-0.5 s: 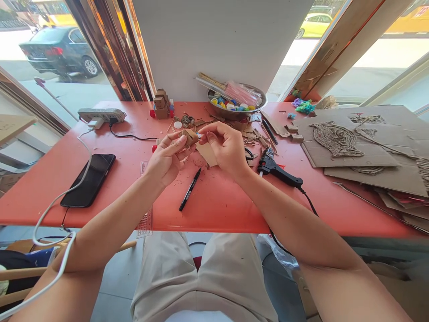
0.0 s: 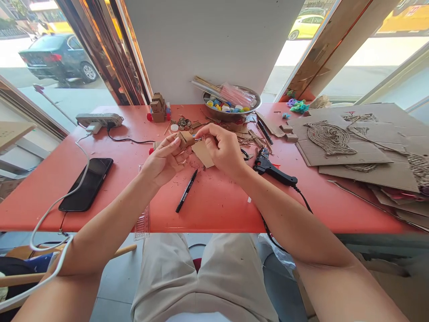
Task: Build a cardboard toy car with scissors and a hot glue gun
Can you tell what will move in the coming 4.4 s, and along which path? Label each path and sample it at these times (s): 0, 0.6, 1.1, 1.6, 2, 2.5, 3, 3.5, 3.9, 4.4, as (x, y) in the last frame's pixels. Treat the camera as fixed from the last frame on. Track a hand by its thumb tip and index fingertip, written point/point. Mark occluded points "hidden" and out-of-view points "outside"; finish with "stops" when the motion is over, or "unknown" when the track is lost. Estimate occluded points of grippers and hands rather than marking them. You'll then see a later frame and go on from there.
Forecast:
black hot glue gun: (268, 166) (268, 166) (267, 165) (258, 152) (236, 120) (239, 135) (238, 139) stops
left hand: (186, 136)/(180, 133) (183, 134)/(179, 134) (187, 141)/(180, 131) (189, 150)/(182, 132) (192, 153)/(185, 134) (196, 155)/(186, 136) (196, 154)/(187, 137) (192, 149)/(186, 136) stops
right hand: (203, 138)/(194, 142) (234, 119)/(227, 117) (268, 176)/(262, 163) unknown

